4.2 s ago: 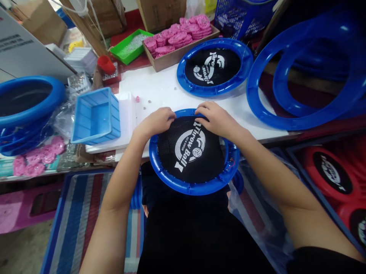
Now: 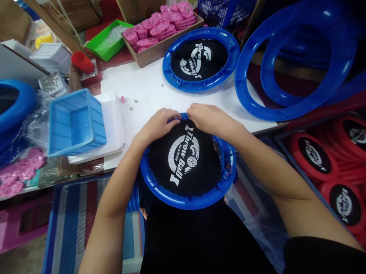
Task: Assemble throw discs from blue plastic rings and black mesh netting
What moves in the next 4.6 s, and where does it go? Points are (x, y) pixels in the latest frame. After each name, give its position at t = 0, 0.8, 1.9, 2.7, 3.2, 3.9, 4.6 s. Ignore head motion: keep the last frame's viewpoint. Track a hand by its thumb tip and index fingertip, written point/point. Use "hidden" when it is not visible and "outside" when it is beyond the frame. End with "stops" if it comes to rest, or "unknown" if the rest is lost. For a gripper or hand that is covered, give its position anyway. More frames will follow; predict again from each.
blue ring with black Throw Ball mesh: (188, 160) (187, 155) (191, 159) (183, 155) (180, 154) (175, 150) (175, 150)
left hand: (178, 121)/(181, 122) (185, 141)/(184, 130) (170, 134)/(171, 133) (160, 122)/(162, 122) (161, 117)/(163, 118) (160, 112)/(164, 113) (160, 114)/(163, 114)
right hand: (192, 116)/(190, 119) (210, 135)/(198, 128) (197, 118)/(197, 122) (197, 116)/(194, 120) stops

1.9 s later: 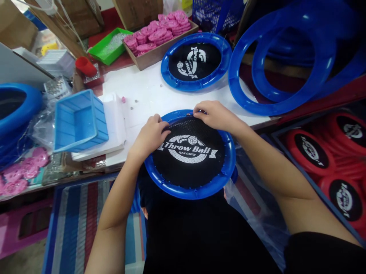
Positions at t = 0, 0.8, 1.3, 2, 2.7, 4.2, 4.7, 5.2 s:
blue ring with black Throw Ball mesh: (189, 154) (182, 151) (179, 149) (175, 146) (174, 146) (184, 154) (187, 155) (188, 155)
left hand: (169, 130)/(170, 129) (159, 119)/(161, 120) (160, 115)/(162, 116) (159, 110)/(163, 111) (159, 112)/(161, 113) (157, 124)/(162, 126) (157, 125)/(161, 130) (158, 127)/(162, 127)

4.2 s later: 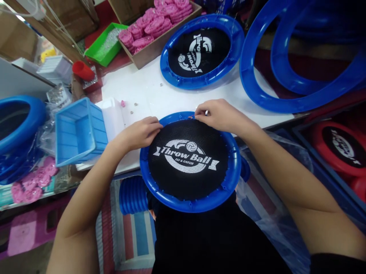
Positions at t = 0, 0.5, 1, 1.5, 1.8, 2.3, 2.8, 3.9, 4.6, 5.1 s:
left hand: (158, 130)/(165, 131) (159, 131)/(164, 135) (160, 133)/(164, 132) (166, 128)/(166, 130) (171, 130)/(172, 130) (167, 126)/(171, 128) (168, 128)/(171, 130) (166, 128)/(169, 130) (164, 128)/(167, 129) (164, 123)/(165, 124)
right hand: (197, 117)/(195, 121) (195, 117)/(195, 122) (194, 118)/(196, 121) (194, 117)/(192, 121) (186, 123)/(185, 127) (183, 126)/(181, 128) (183, 122)/(181, 126) (182, 121)/(178, 125) (181, 120)/(179, 125) (184, 117)/(181, 124)

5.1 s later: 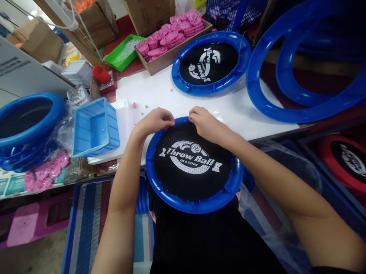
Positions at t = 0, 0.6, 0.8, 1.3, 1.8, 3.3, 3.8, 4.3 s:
blue ring with black Throw Ball mesh: (194, 165) (194, 164) (194, 164) (194, 164) (192, 165) (185, 163) (183, 162) hidden
plain blue plastic ring: (311, 60) (311, 60) (311, 60) (311, 60) (311, 60) (311, 60) (311, 60) (305, 66)
left hand: (172, 125)/(173, 126) (171, 125)/(176, 128) (170, 127)/(178, 129) (179, 124)/(181, 126) (179, 123)/(182, 125) (163, 181)/(157, 165) unknown
right hand: (191, 120)/(188, 127) (190, 120)/(190, 124) (191, 120)/(190, 124) (188, 120)/(185, 123) (182, 123)/(184, 125) (180, 120)/(179, 120) (180, 119)/(179, 120) (228, 80)/(242, 59)

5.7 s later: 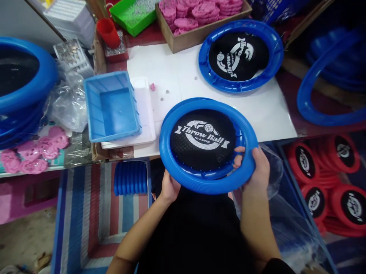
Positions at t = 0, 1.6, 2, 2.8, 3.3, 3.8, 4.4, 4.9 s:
blue ring with black Throw Ball mesh: (204, 142) (201, 149) (207, 157) (215, 176) (213, 179) (209, 161) (202, 147) (202, 143)
plain blue plastic ring: (208, 145) hidden (213, 142) (218, 151) (214, 154) (207, 152) (201, 144) (200, 141)
left hand: (170, 162)/(179, 162) (200, 172)/(199, 144) (206, 188)/(196, 158) (227, 219)/(206, 179) (217, 219)/(208, 181) (201, 203)/(194, 181) (192, 174)/(186, 178) (189, 172)/(183, 174)

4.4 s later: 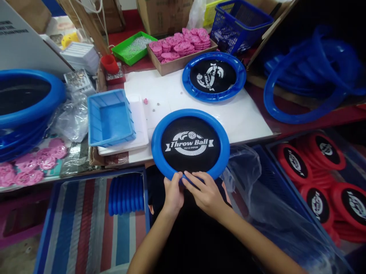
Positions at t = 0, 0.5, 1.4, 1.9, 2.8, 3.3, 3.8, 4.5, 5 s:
blue ring with black Throw Ball mesh: (190, 148) (191, 145) (195, 144) (197, 143) (198, 137) (197, 155) (215, 168) (220, 173) (224, 175)
plain blue plastic ring: (190, 146) (191, 144) (195, 143) (197, 141) (198, 137) (197, 159) (215, 171) (221, 176) (224, 178)
left hand: (183, 172)/(178, 179) (181, 173)/(176, 176) (193, 168)/(187, 171) (193, 166)/(187, 173) (190, 171)/(179, 164) (177, 170)/(167, 167) (177, 171)/(170, 171) (188, 183)/(192, 178) (191, 186)/(200, 179)
right hand: (195, 186)/(181, 180) (196, 188)/(182, 180) (206, 180)/(195, 177) (207, 179)/(195, 176) (227, 155)/(222, 148) (220, 168)/(217, 163) (252, 173)/(238, 151) (238, 187)/(223, 174) (242, 196)/(221, 177)

